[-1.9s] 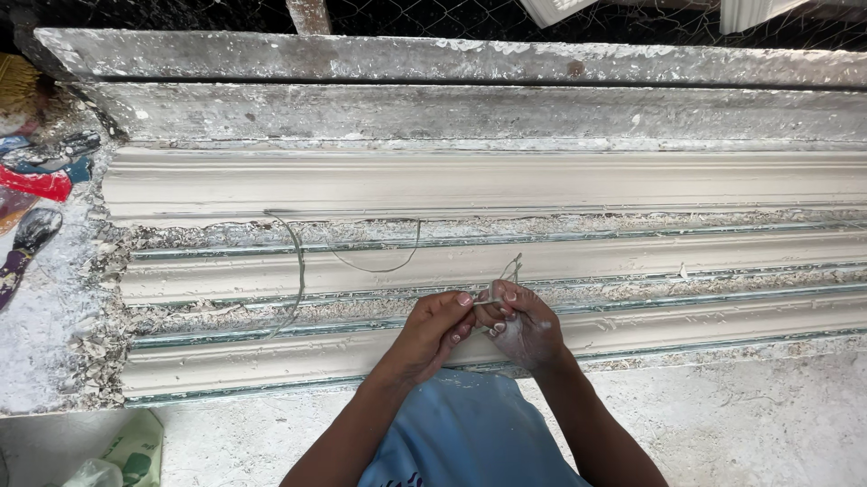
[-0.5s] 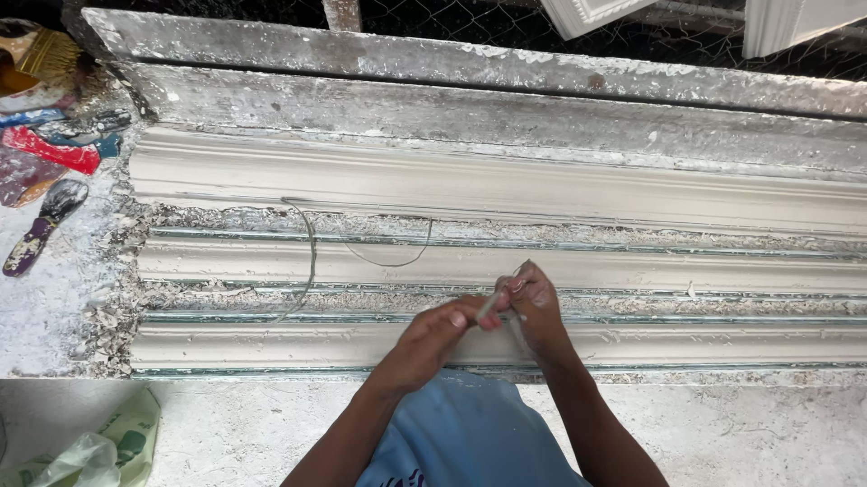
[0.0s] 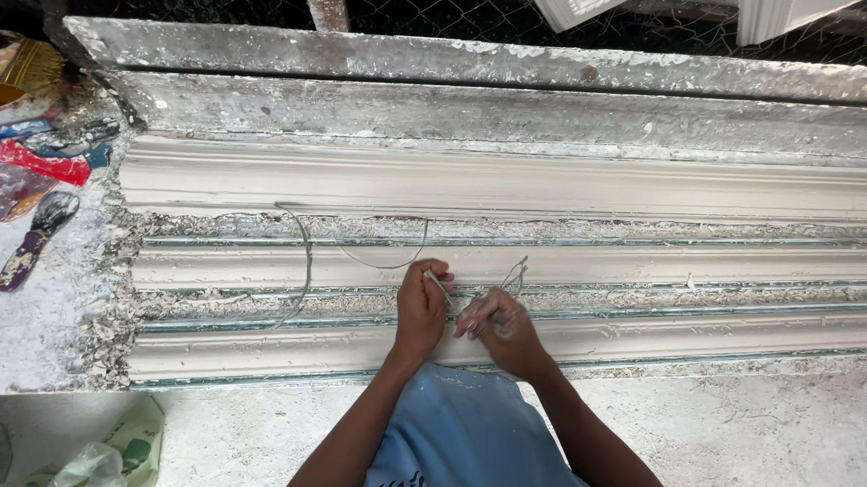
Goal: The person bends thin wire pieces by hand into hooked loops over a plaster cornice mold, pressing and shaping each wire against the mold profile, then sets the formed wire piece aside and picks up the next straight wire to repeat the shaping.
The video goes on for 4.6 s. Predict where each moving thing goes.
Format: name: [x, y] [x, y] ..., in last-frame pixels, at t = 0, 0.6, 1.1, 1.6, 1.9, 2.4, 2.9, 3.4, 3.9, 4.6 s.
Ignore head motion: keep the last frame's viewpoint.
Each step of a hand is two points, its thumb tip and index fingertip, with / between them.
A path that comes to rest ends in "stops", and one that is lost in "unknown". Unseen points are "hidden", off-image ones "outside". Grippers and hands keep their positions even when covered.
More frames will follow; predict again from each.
thin grey-green wire piece: [444, 291] [471, 298] [420, 286] [376, 343] [383, 327] [462, 314] [515, 312] hidden hidden hidden
thin grey-green wire piece: [389, 266] [389, 266] [389, 266] [389, 266] [389, 266] [389, 266] [389, 266] [404, 257] [421, 247] [452, 270]
left hand: [433, 270]/[445, 266] [459, 321]/[461, 319] [377, 297]/[392, 304] [343, 331]/[345, 324] [348, 360]/[366, 344] [453, 326]/[450, 334] [513, 314]/[499, 316] [430, 251]/[418, 240] [425, 254]/[422, 230] [442, 288]/[448, 287]
right hand: [473, 319]/[484, 320] [491, 280]/[502, 279] [450, 271]/[455, 273] [393, 333]/[401, 325] [397, 296]/[406, 294] [477, 289]/[482, 288] [525, 282]/[526, 289] [539, 241]/[537, 230] [494, 274]/[483, 274] [470, 257]/[453, 265]

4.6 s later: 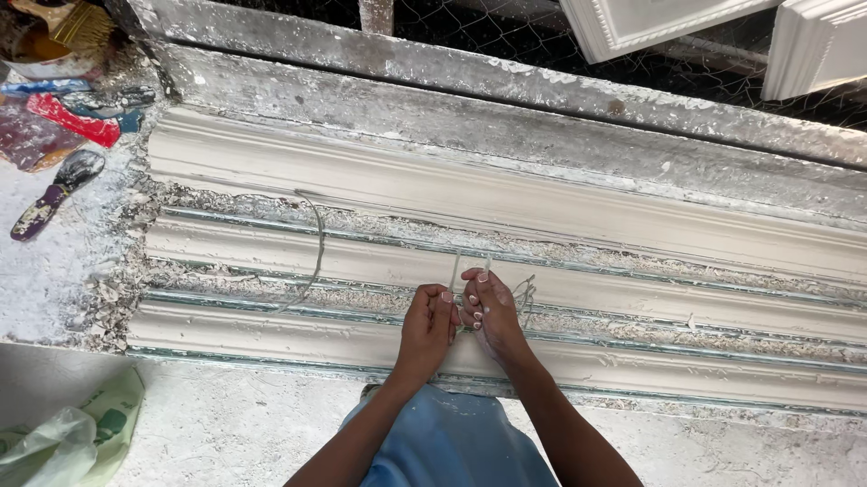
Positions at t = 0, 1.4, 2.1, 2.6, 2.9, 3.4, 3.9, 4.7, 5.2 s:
thin grey-green wire piece: [461, 280] [452, 303] [468, 274] [460, 268] [447, 280] [451, 319] [444, 297] [439, 282] [448, 281]
left hand: [449, 296]/[454, 296] [431, 314]/[450, 298] [440, 291]/[440, 288] [449, 311]/[444, 310] [456, 329]/[464, 318] [457, 332]/[469, 330] [436, 283]/[444, 290] [431, 282]/[438, 278] [442, 290]/[448, 284]
right hand: [480, 270]/[462, 276] [453, 304]/[452, 317] [445, 293]/[429, 284] [453, 283]/[441, 281] [458, 315]/[448, 314] [462, 329]/[453, 323] [446, 291]/[446, 284] [446, 280]/[450, 277] [455, 278]/[452, 277]

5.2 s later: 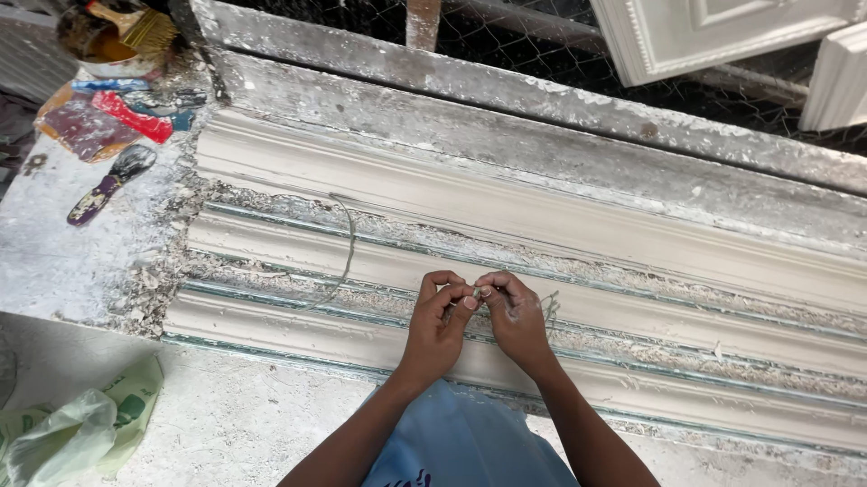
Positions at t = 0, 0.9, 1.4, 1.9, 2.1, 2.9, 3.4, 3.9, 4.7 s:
thin grey-green wire piece: [477, 292] [490, 295] [501, 301] [502, 305] [492, 311] [488, 302] [502, 302] [519, 336] [510, 328]
left hand: [471, 301]/[476, 294] [486, 299]/[485, 303] [492, 308]/[494, 294] [484, 308]/[491, 305] [482, 311]/[480, 321] [469, 298]/[475, 283] [486, 318]/[495, 322] [494, 363]/[510, 368] [503, 350]/[507, 353]
right hand: [483, 290]/[480, 288] [490, 301]/[491, 299] [512, 299]/[508, 295] [492, 306]/[484, 295] [508, 307]/[499, 311] [531, 305]/[532, 308] [523, 327]/[527, 322] [537, 312]/[542, 305] [524, 324]/[527, 320]

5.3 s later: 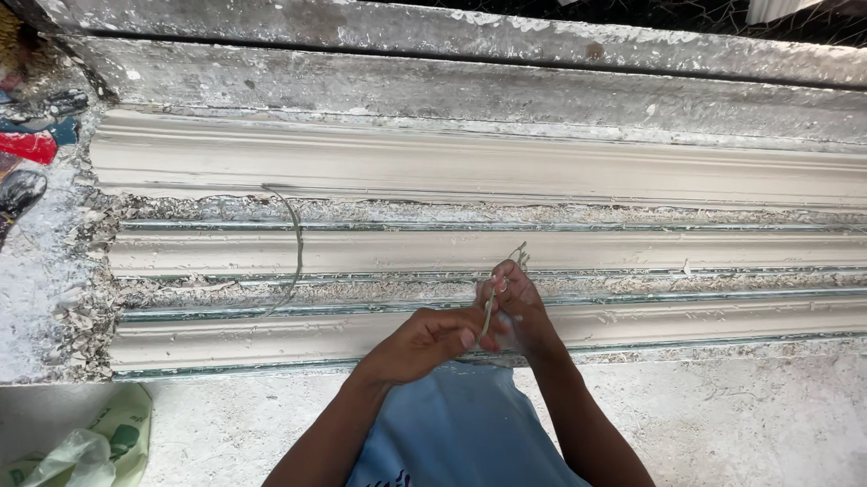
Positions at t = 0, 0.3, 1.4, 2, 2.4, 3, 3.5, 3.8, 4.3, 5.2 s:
thin grey-green wire piece: [488, 308] [472, 283] [449, 295] [506, 306] [501, 309] [511, 294] hidden hidden hidden hidden
bunch of formed wire loops: [519, 257] [519, 257] [519, 257] [519, 257] [519, 257] [519, 257] [522, 261] [536, 254] [585, 234] [735, 137]
left hand: [467, 335]/[485, 342] [458, 283]/[460, 275] [443, 267]/[436, 254] [494, 305]/[493, 304] [481, 282]/[476, 268] [500, 286]/[492, 284] [490, 271]/[483, 269] [495, 271]/[496, 260] [538, 239]/[539, 218] [613, 154]/[609, 129]
right hand: [499, 280]/[497, 279] [498, 295]/[498, 294] [464, 316]/[472, 309] [523, 302]/[527, 300] [512, 321]/[518, 316] [514, 285]/[520, 281] [505, 277]/[510, 271] [511, 275]/[513, 240] [535, 253]/[536, 201] [669, 166]/[673, 158]

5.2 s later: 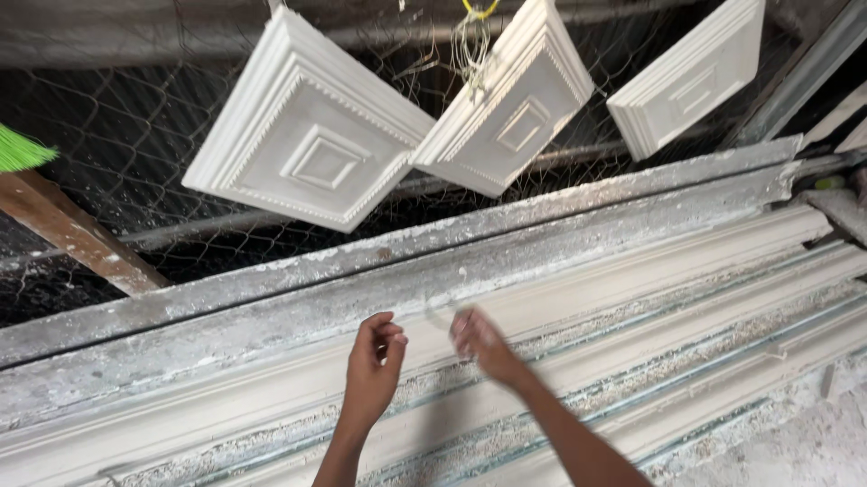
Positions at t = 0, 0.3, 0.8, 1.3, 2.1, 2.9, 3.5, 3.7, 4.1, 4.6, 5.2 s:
bunch of formed wire loops: [440, 308] [561, 9] [479, 57] hidden hidden hidden hidden hidden hidden hidden hidden
left hand: [400, 337]/[393, 318] [399, 365]/[395, 353] [381, 397]/[376, 384] outside outside outside outside outside outside outside outside
right hand: [449, 330]/[453, 321] [550, 16]/[546, 51] [480, 33]/[481, 50] [412, 327]/[422, 334] outside outside outside outside outside outside outside

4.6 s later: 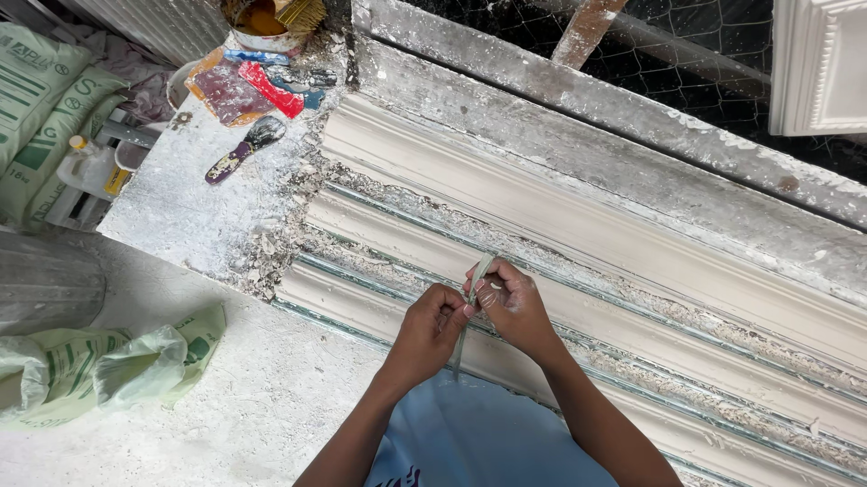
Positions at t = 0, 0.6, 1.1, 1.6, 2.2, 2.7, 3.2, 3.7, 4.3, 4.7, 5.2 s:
wide grey-green strip of strands: [470, 295] [471, 309] [469, 318] [471, 322] [670, 284] [529, 318] [494, 322] [489, 328] [737, 281] [516, 306] [494, 314]
thin pale green strand: hidden hidden hidden hidden hidden hidden hidden hidden [419, 287] [454, 296] hidden
left hand: [470, 309]/[464, 311] [469, 298]/[470, 285] [464, 295]/[462, 280] [467, 296]/[460, 288] [401, 255]/[398, 257] [390, 233]/[367, 222] [483, 287]/[480, 277] [482, 288]/[477, 280] [378, 245]/[385, 252] [414, 263]/[410, 243] [491, 291]/[488, 278]
right hand: [479, 285]/[473, 282] [476, 296]/[477, 295] [473, 296]/[469, 293] [467, 297]/[479, 298] [751, 272]/[735, 273] [546, 279]/[543, 281] [495, 288]/[493, 288] [488, 293]/[490, 285] [840, 278]/[825, 282] [536, 283]/[528, 280] [498, 292]/[501, 288]

